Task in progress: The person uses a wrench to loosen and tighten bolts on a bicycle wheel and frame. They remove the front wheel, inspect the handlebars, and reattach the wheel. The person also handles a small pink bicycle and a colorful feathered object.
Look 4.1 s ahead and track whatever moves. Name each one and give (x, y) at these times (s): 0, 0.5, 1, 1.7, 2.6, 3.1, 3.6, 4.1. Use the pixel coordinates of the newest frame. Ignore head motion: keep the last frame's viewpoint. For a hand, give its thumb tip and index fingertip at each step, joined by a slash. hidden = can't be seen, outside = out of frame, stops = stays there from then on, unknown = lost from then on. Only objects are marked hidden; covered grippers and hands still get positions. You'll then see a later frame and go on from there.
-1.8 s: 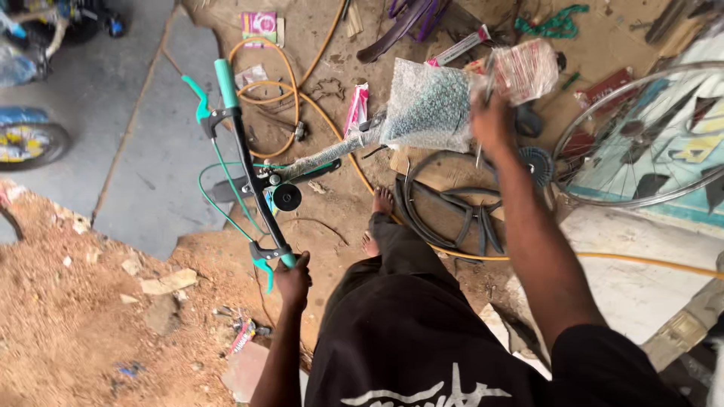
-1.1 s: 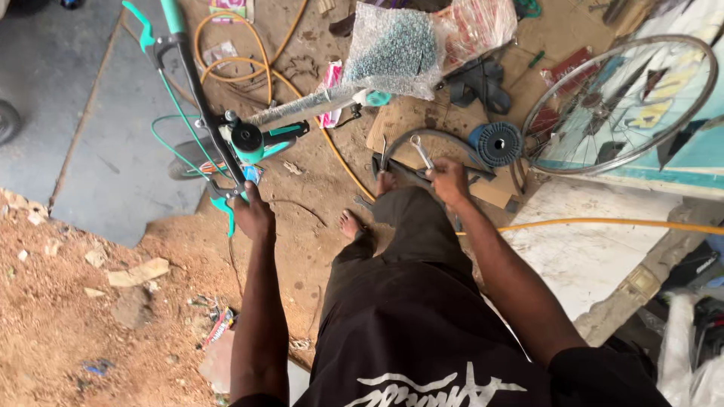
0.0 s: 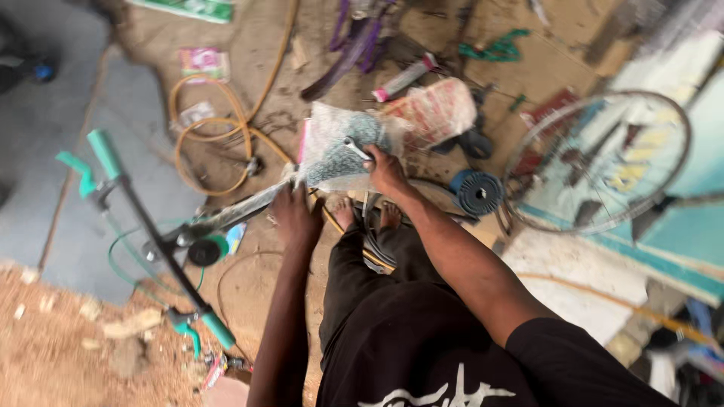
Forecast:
teal children's bicycle with bubble-wrapped seat: (288, 187) (300, 182) (293, 176) (320, 201) (328, 193) stops
silver ring wrench: (362, 153) (369, 157) (362, 152) (398, 201) (332, 250) (267, 317) (208, 379) (161, 354)
left hand: (325, 197)/(301, 177) (342, 172)/(331, 145) (335, 157)/(323, 127) (376, 209)/(367, 179) (349, 303)/(338, 295) (280, 332)/(294, 322) (215, 400)/(230, 387) (172, 385)/(183, 378)
right hand: (361, 158)/(360, 141) (370, 164)/(368, 143) (364, 149)/(353, 129) (398, 207)/(397, 192) (336, 258)/(327, 249) (258, 321)/(259, 317) (204, 385)/(209, 383) (150, 345)/(156, 347)

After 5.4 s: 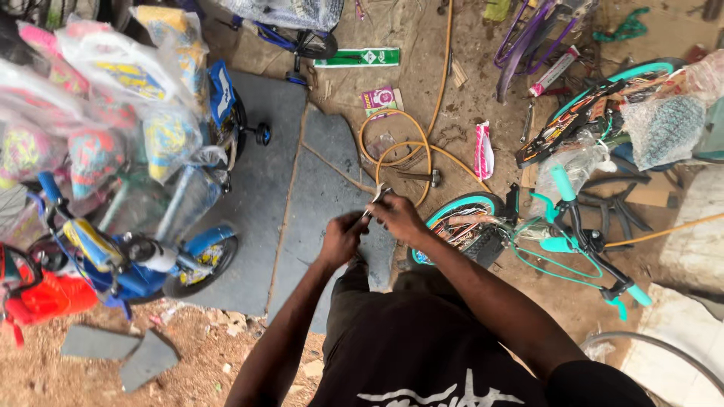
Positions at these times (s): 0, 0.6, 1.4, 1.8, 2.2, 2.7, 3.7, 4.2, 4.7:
silver ring wrench: (372, 207) (382, 134) outside outside outside outside outside outside outside
left hand: (365, 220)/(368, 218) (368, 147)/(364, 151) outside outside outside outside outside outside outside
right hand: (370, 209)/(373, 214) (407, 120)/(401, 121) outside outside outside outside outside outside outside

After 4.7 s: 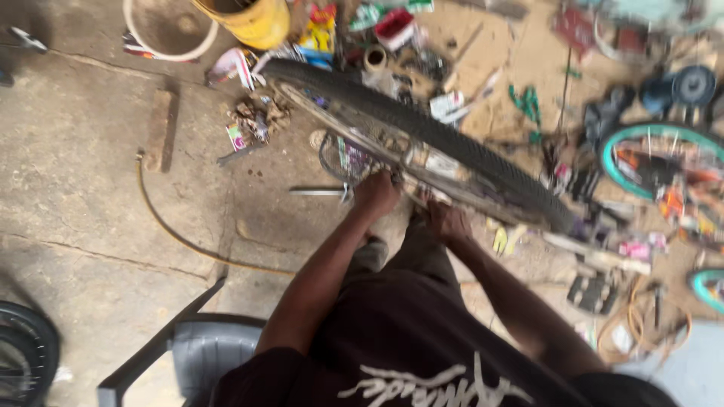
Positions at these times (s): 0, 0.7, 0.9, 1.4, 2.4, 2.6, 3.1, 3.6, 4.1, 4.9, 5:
silver ring wrench: (416, 197) (496, 218) (467, 190) (425, 151) (428, 150) (426, 147) (428, 148) (429, 145) (422, 144) stops
black-tyred front wheel of the purple bicycle: (413, 147) (398, 137) (388, 146) (379, 183) (390, 180) (391, 177) (397, 177) (393, 181) (386, 183) stops
left hand: (405, 183)/(387, 177) (383, 148)/(385, 161) (371, 141)/(363, 144) (381, 144)/(377, 147) (377, 149)/(375, 154) (370, 148)/(369, 154) (369, 148)/(370, 152) (376, 148)/(376, 151) (383, 149)/(384, 152) stops
right hand: (421, 212)/(431, 211) (519, 232)/(503, 219) (585, 226)/(557, 203) (433, 150)/(437, 148) (434, 141)/(438, 156) (432, 137)/(439, 154) (435, 146)/(439, 150) (432, 147)/(433, 145) (426, 140)/(435, 157) (421, 123)/(427, 153) (425, 124)/(432, 154)

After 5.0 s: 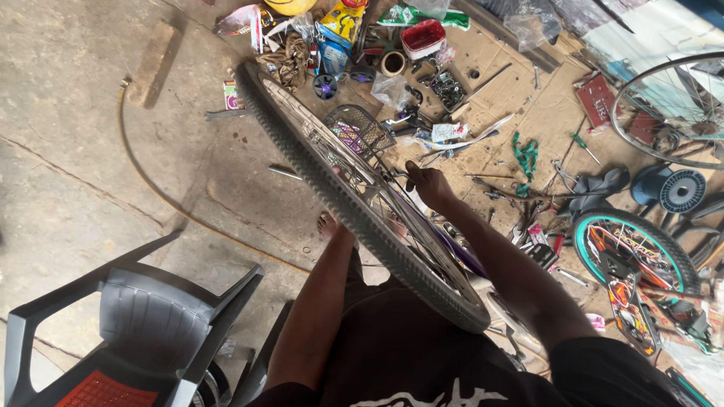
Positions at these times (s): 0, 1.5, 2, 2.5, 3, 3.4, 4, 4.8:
silver ring wrench: (402, 173) hidden hidden hidden (370, 232) (372, 226) (383, 234) (422, 307)
black-tyred front wheel of the purple bicycle: (362, 194) (396, 180) (399, 120) (418, 187) (416, 193) (401, 184) (399, 170) (352, 142)
left hand: (359, 174)/(362, 176) (353, 167)/(342, 159) (315, 140)/(312, 125) (373, 144)/(363, 89) (345, 195)/(339, 191) (367, 220)/(358, 218) (376, 224)/(371, 221) (391, 248)/(387, 257)
right hand: (409, 161)/(409, 190) (431, 162)/(421, 158) (433, 111)/(438, 92) (467, 226)/(474, 209) (368, 240)/(374, 247) (371, 231)/(378, 234) (385, 248)/(392, 254) (376, 262)/(381, 254)

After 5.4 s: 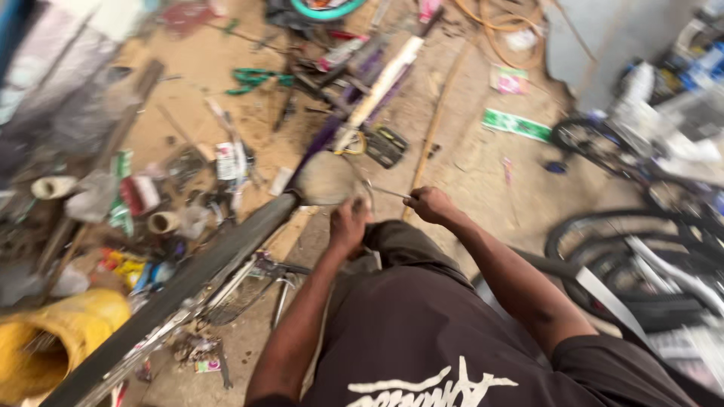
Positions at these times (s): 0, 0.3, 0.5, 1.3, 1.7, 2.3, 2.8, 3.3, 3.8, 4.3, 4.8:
teal children's bicycle with bubble-wrapped seat: (328, 9) (328, 9) (328, 9) (328, 9) (328, 9) outside outside outside outside outside outside
silver ring wrench: (393, 194) (410, 179) (422, 132) (495, 11) outside outside outside outside outside outside outside
left hand: (367, 201)/(363, 205) (375, 156)/(367, 163) (398, 132)/(392, 138) outside outside outside outside outside outside outside outside
right hand: (404, 202)/(409, 202) (433, 191)/(433, 189) (438, 155)/(437, 150) (505, 22)/(503, 25) outside outside outside outside outside outside outside

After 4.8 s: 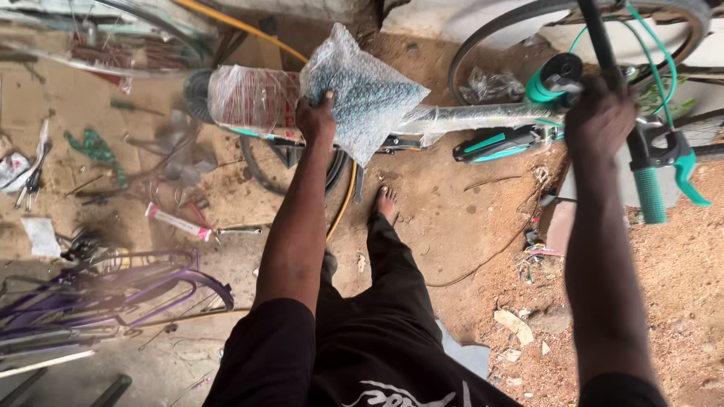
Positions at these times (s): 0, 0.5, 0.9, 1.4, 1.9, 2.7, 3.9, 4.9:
teal children's bicycle with bubble-wrapped seat: (419, 120) (444, 135) (459, 106) stops
silver ring wrench: (491, 179) (402, 200) (360, 208) (368, 213) (363, 236) hidden outside outside
dark flat spanner: (359, 184) (359, 184) (359, 184) (362, 177) (342, 206) (234, 363) outside outside
left hand: (334, 76)/(313, 88) (316, 134)/(301, 132) (297, 204)/(293, 199) (341, 241)/(340, 240) (327, 244)/(325, 247) (222, 352)/(235, 355) outside outside
right hand: (588, 85)/(582, 85) (406, 206)/(403, 200) (355, 212)/(353, 211) (351, 180)/(362, 174) (341, 213)/(343, 213) (257, 351)/(252, 348) outside outside

